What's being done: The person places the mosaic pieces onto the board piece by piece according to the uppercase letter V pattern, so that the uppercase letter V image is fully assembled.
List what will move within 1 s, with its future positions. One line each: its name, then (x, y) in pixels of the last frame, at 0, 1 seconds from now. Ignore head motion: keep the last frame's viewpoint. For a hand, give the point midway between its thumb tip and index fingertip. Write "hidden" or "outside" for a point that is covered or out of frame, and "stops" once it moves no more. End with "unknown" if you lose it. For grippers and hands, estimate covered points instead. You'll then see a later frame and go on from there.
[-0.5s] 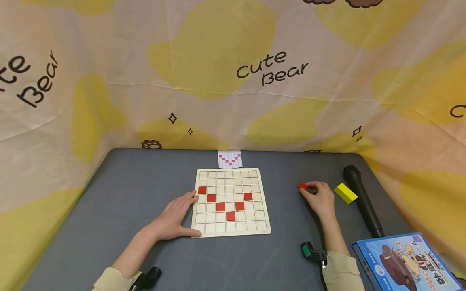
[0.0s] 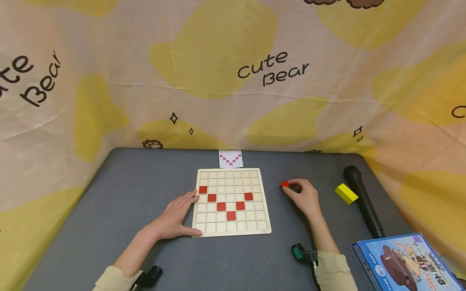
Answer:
small red square mosaic tile: (285, 184) (258, 188)
right hand: (284, 187) (256, 189)

